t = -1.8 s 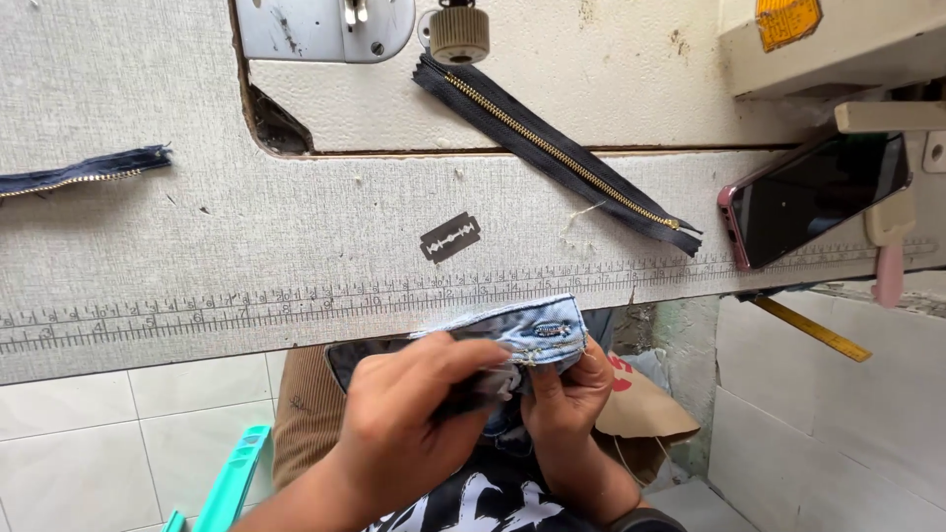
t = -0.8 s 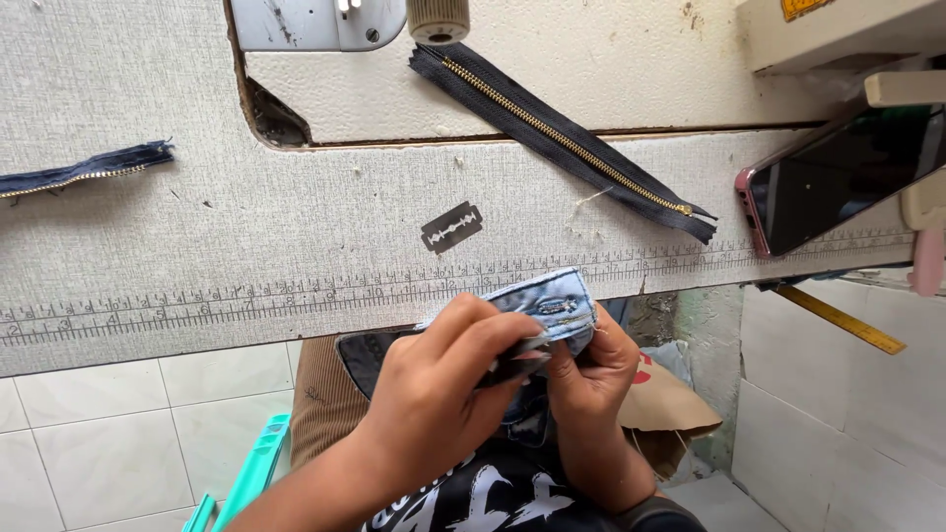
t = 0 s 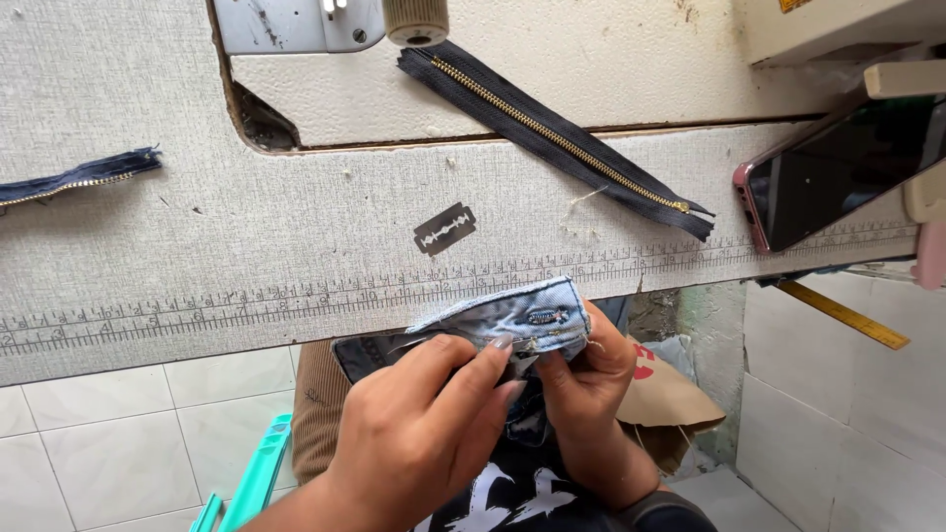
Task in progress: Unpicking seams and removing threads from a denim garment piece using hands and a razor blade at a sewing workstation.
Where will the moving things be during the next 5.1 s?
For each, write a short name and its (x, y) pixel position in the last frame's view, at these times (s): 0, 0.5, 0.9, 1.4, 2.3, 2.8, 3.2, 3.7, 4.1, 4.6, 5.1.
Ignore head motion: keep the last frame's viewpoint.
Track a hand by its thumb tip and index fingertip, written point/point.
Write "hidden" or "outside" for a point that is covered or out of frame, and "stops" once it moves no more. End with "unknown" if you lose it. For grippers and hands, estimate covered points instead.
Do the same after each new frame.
light blue denim jeans: (506, 325) (500, 340) (500, 340) (505, 328) (506, 327) (489, 335) (520, 311) (511, 322) (519, 309) (509, 318) (496, 331)
black thread snips: (495, 369) (496, 392) (497, 387) (484, 391) (501, 369) (285, 350) (492, 353) (438, 377) (489, 362) (437, 352) (501, 384)
left hand: (511, 385)/(503, 349) (500, 404)/(496, 366) (503, 402)/(494, 365) (499, 401)/(496, 361) (501, 386)/(496, 353) (323, 363)/(338, 331) (488, 353)/(499, 331) (469, 375)/(462, 384) (520, 366)/(498, 334) (466, 357)/(450, 310) (503, 404)/(491, 361)
right hand: (541, 347)/(540, 338) (531, 355)/(545, 368) (530, 355)/(544, 367) (543, 354)/(551, 342) (550, 351)/(558, 361) (526, 337)/(528, 326) (527, 340)/(534, 345) (527, 337)/(529, 330) (533, 336)/(536, 342) (536, 331)/(540, 322) (542, 350)/(551, 344)

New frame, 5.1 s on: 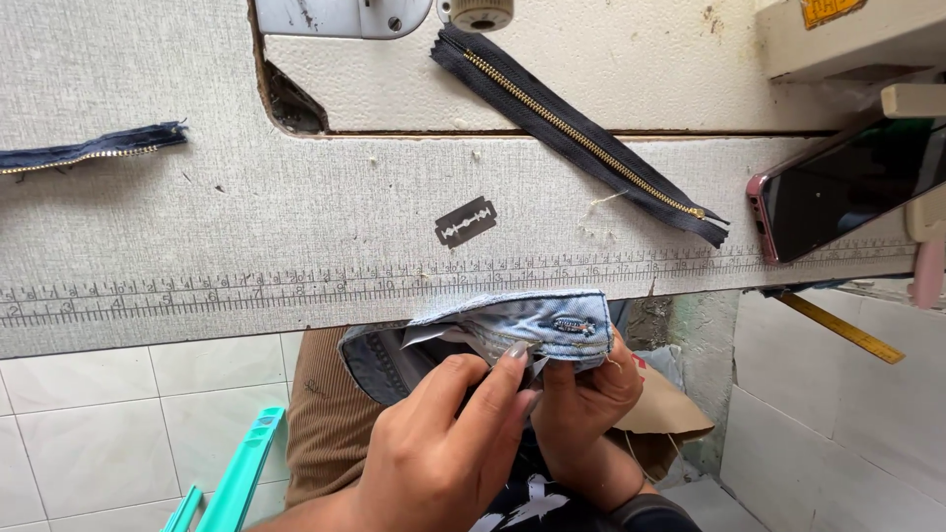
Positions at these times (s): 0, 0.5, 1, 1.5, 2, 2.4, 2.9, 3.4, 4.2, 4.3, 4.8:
light blue denim jeans: (510, 327) (515, 322) (506, 325) (510, 319) (522, 322) (524, 327) (537, 319) (519, 318) (528, 331) (533, 323) (531, 340)
black thread snips: (523, 375) (511, 380) (521, 369) (525, 362) (526, 353) (449, 330) (499, 351) (470, 326) (425, 362) (491, 395) (475, 338)
left hand: (524, 396)/(515, 352) (510, 394)/(504, 348) (515, 387)/(506, 349) (523, 382)/(513, 348) (518, 367)/(516, 350) (486, 352)/(463, 290) (488, 346)/(516, 326) (468, 328)/(464, 306) (470, 330)/(451, 312) (529, 364)/(518, 336) (507, 370)/(486, 295)
right hand: (557, 347)/(565, 342) (560, 339)/(563, 343) (555, 349)/(559, 353) (555, 347)/(558, 351) (550, 357)/(555, 363) (534, 350)/(541, 340) (535, 353)/(544, 348) (536, 336)/(544, 322) (557, 328)/(570, 319) (554, 330)/(570, 328) (521, 359)/(514, 350)

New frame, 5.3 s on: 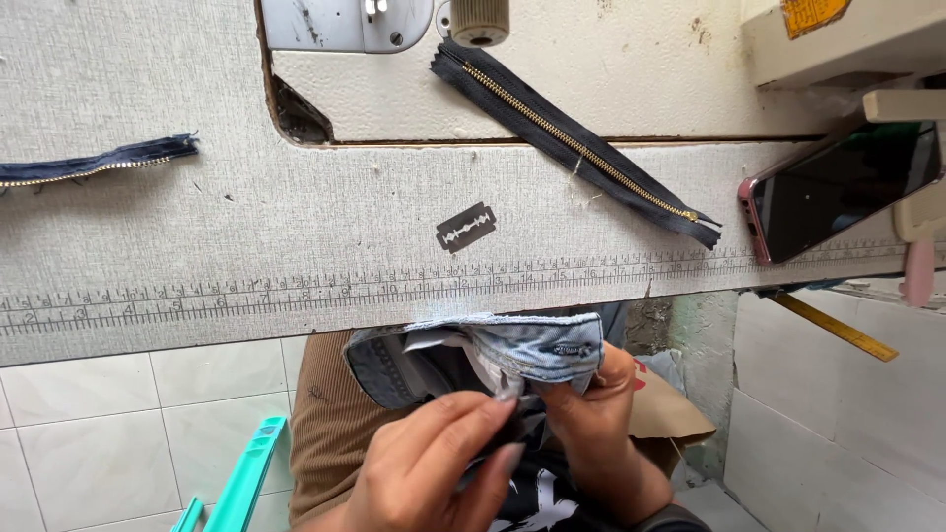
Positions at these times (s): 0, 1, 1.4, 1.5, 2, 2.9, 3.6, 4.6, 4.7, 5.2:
light blue denim jeans: (503, 349) (499, 352) (503, 352) (507, 350) (496, 353) (501, 348) (498, 351) (507, 355) (510, 354) (520, 341)
black thread snips: (510, 423) (501, 404) (503, 402) (504, 399) (480, 413) (494, 388) (492, 398) (411, 378) (428, 393) (491, 381)
left hand: (510, 439)/(501, 398) (498, 421)/(485, 387) (500, 424)/(486, 387) (500, 425)/(489, 393) (483, 430)/(473, 396) (489, 412)/(484, 386) (493, 416)/(477, 384) (456, 384)/(439, 339) (474, 390)/(459, 349) (490, 371)/(491, 351)
right hand: (536, 377)/(536, 361) (534, 385)/(538, 389) (541, 384)/(543, 404) (563, 385)/(548, 385) (523, 386)/(524, 387) (530, 374)/(527, 389) (529, 371)/(532, 388) (518, 377)/(528, 369) (521, 377)/(529, 369) (519, 374)/(523, 376)

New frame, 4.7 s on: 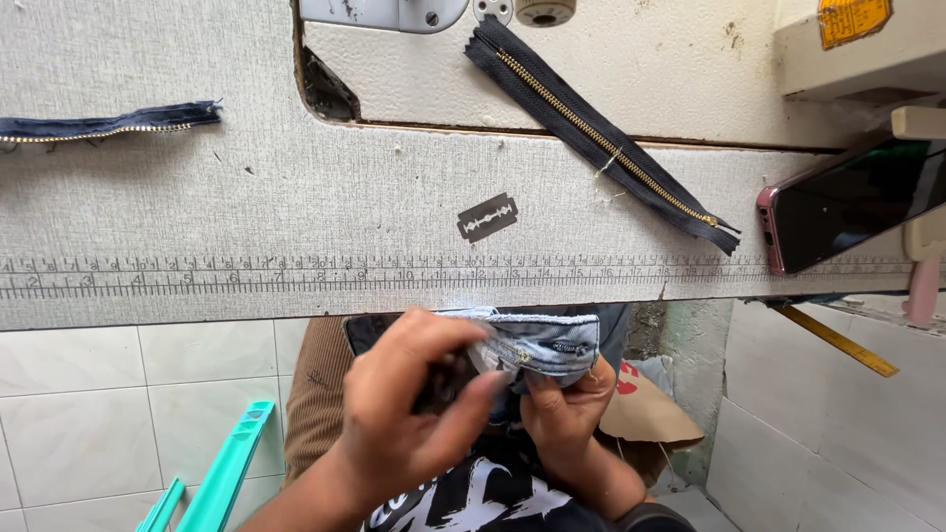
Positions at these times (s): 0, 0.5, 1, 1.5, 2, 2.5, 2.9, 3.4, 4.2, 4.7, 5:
black thread snips: (448, 377) (508, 369) (476, 347) (518, 377) (516, 377) (469, 336) (530, 404) (534, 396) (533, 375) (536, 388) (535, 386)
left hand: (496, 376)/(482, 334) (508, 359)/(510, 340) (510, 365)/(476, 317) (510, 394)/(506, 364) (506, 394)/(503, 361) (474, 358)/(461, 322) (527, 421)/(522, 386) (530, 409)/(524, 376) (511, 386)/(524, 368) (529, 408)/(529, 372) (528, 404)/(525, 372)
right hand: (531, 369)/(538, 361) (530, 365)/(533, 368) (541, 352)/(543, 342) (537, 359)/(543, 357) (532, 359)/(537, 361) (499, 385)/(499, 380) (558, 378)/(566, 360) (553, 375)/(562, 360) (560, 363)/(553, 364) (555, 361)/(553, 379) (569, 368)/(567, 373)

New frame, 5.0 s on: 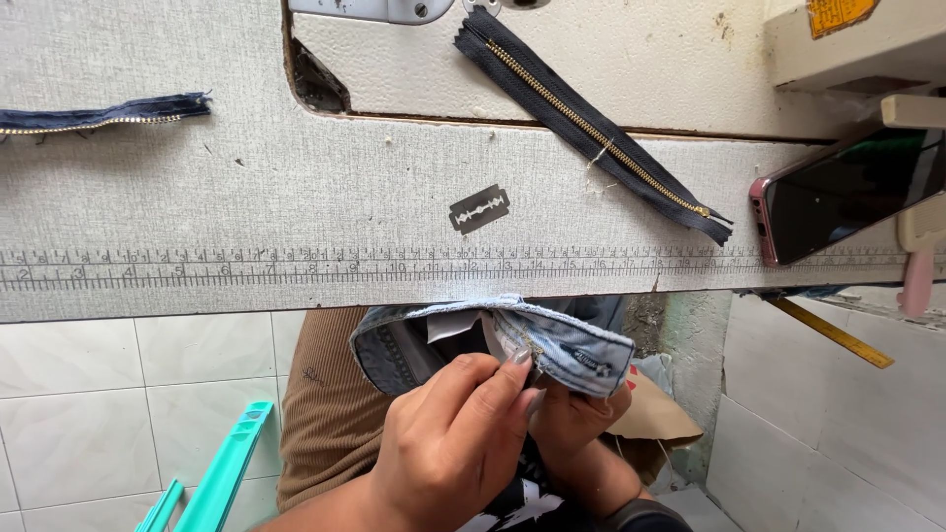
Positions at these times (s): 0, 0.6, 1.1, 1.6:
black thread snips: (529, 377) (450, 380) (521, 374) (341, 239)
left hand: (522, 394)/(519, 362) (488, 367)/(488, 328) (519, 358)/(523, 344) (379, 228)/(334, 217)
right hand: (567, 364)/(565, 369) (545, 363)/(557, 341) (538, 364)/(538, 368) (552, 359)/(557, 334)

